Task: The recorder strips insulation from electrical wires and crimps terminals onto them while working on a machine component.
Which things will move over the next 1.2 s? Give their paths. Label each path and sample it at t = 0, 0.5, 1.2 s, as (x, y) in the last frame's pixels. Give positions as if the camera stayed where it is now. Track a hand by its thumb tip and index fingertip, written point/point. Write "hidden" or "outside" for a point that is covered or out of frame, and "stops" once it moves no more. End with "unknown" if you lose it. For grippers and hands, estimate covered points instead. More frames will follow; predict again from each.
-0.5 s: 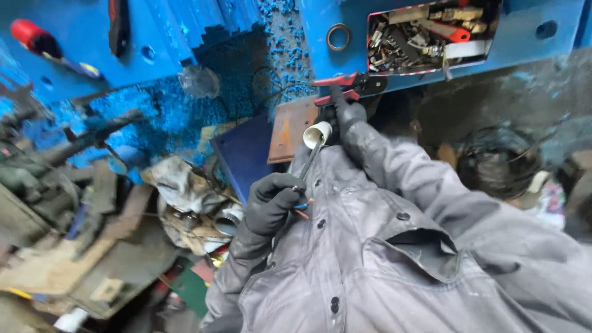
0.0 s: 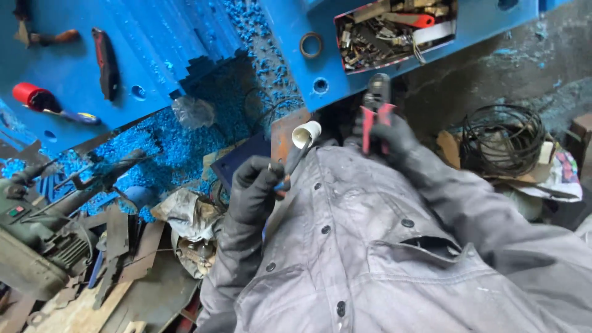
red-handled crimping pliers: (376, 106) (421, 113) (486, 88)
black cable with white socket: (292, 161) (379, 151) (420, 140)
left hand: (271, 173)/(277, 172) (370, 140)/(379, 138) (420, 125)/(431, 107)
right hand: (370, 128)/(368, 116) (410, 161)/(406, 115) (470, 150)/(453, 116)

